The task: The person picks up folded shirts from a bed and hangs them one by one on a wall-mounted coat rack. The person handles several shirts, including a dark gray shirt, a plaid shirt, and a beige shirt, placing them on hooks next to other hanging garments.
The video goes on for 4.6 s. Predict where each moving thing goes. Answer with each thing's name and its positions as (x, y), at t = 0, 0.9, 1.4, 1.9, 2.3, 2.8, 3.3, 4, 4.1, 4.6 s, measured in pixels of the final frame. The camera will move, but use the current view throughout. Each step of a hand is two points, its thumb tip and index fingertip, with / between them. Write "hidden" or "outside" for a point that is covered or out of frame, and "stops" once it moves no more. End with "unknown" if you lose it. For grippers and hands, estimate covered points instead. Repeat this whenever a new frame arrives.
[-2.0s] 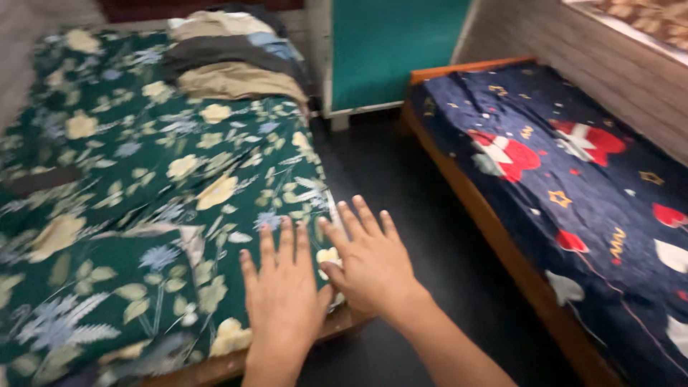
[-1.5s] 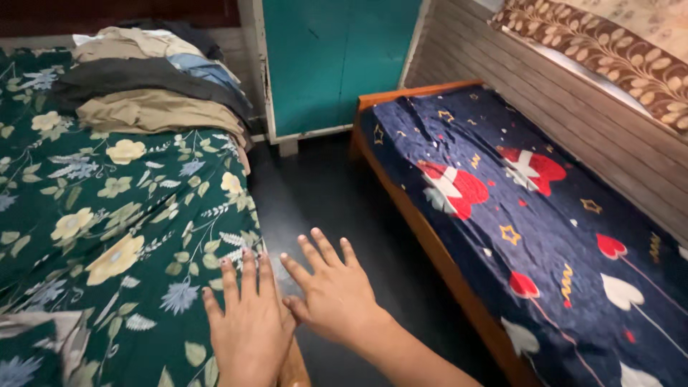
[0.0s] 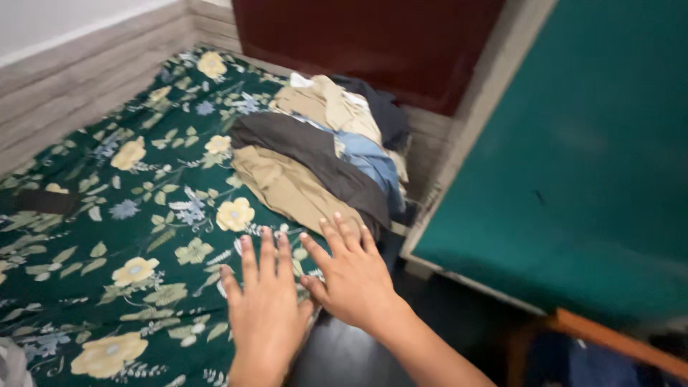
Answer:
dark gray shirt: (310, 156) (310, 156) (310, 156) (310, 156) (282, 159) (284, 166) (284, 145) (307, 122) (307, 118) (308, 97)
left hand: (311, 297)/(282, 232) (316, 161)/(283, 135) (292, 137)/(264, 115) (270, 122)/(252, 106) (262, 129)/(244, 131) (249, 150)/(246, 151) (243, 110)/(236, 94) (267, 66)/(262, 51) (272, 64)/(267, 49) (295, 61)/(284, 51)
right hand: (305, 280)/(306, 235) (303, 148)/(291, 132) (286, 124)/(275, 111) (267, 125)/(259, 113) (265, 127)/(257, 118) (261, 123)/(254, 124) (256, 118)/(256, 122) (287, 92)/(284, 89) (295, 78)/(290, 77) (306, 58)/(292, 51)

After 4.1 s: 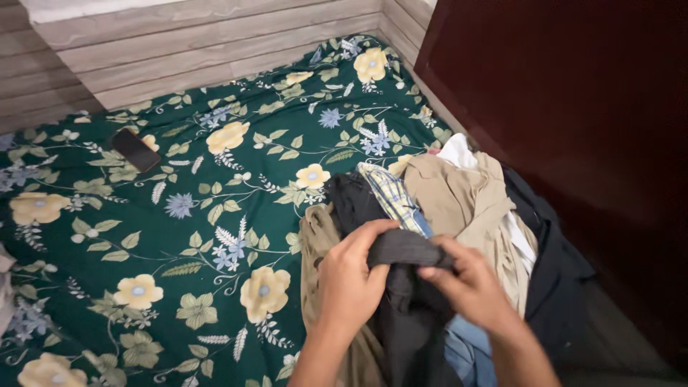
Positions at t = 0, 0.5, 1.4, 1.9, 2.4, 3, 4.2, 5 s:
dark gray shirt: (409, 312) (409, 314) outside outside outside outside outside hidden
left hand: (382, 259)/(392, 224) outside unknown
right hand: (421, 272)/(418, 254) outside/(417, 342) unknown

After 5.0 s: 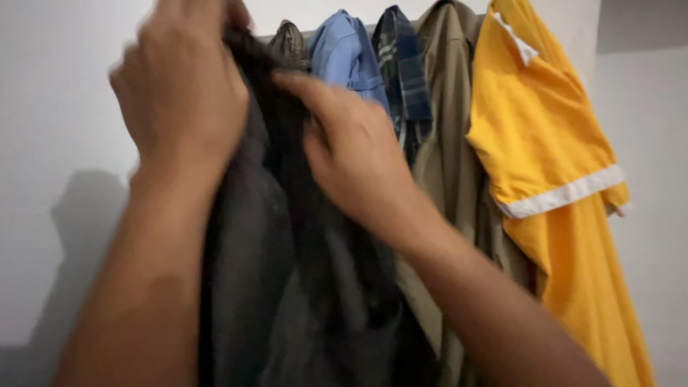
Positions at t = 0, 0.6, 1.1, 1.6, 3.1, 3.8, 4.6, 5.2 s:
dark gray shirt: (296, 236) (318, 183) (326, 162) (303, 165) (269, 234) stops

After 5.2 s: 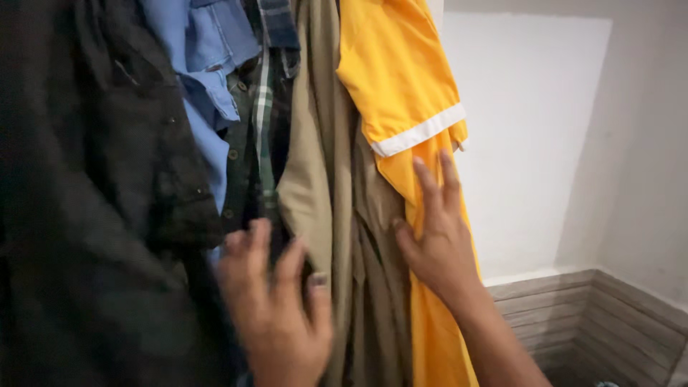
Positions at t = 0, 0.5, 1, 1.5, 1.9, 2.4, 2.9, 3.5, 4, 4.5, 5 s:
left hand: (315, 280)/(297, 241) (395, 258)/(351, 226) (410, 264)/(385, 215) (409, 247)/(398, 216) (343, 235)/(280, 188) (268, 244)/(218, 199) (145, 272)/(30, 244) outside (149, 333)/(31, 283) (191, 369)/(126, 328) (326, 279)/(270, 239)
right hand: (417, 220)/(430, 168) (447, 250)/(439, 227) (421, 160)/(413, 129) (409, 193)/(384, 174) (386, 253)/(366, 244) (358, 250)/(344, 239) (183, 182)/(67, 164) (69, 380)/(31, 374) (144, 287)/(203, 259) (286, 318)/(299, 288) (317, 332)/(340, 283)

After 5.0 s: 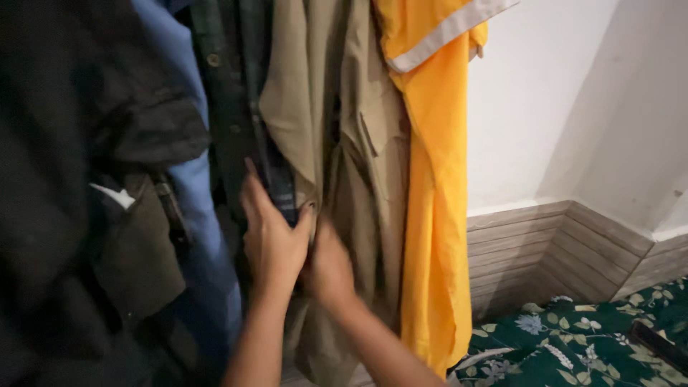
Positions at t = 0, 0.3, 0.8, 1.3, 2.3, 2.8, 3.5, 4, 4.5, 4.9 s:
left hand: (308, 201)/(244, 158) (287, 234)/(250, 213) (378, 221)/(343, 173) (368, 179)/(360, 120) (354, 209)/(371, 166) (303, 186)/(241, 127) (306, 285)/(276, 220) outside outside unknown
right hand: (300, 252)/(323, 206) (354, 248)/(373, 208) (380, 192)/(425, 153) (456, 272)/(459, 242) (365, 169)/(336, 158) (324, 275)/(322, 265) (353, 301)/(351, 295) outside outside unknown

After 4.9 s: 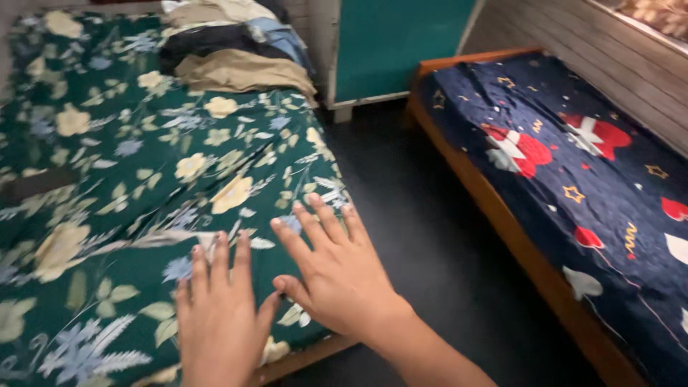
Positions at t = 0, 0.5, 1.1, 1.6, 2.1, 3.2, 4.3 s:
yellow, blue and white plaid shirt: hidden (254, 26) (254, 26) (254, 26) (254, 26) (254, 26) (218, 72)
left hand: (276, 295)/(240, 232) (321, 237)/(295, 189) (428, 129)/(400, 96) (401, 98)/(371, 69) (350, 26)/(327, 1) outside (174, 19)/(155, 14)
right hand: (276, 280)/(278, 219) (372, 198)/(366, 156) (438, 116)/(425, 92) (407, 68)/(391, 49) (350, 17)/outside outside (164, 53)/(157, 51)

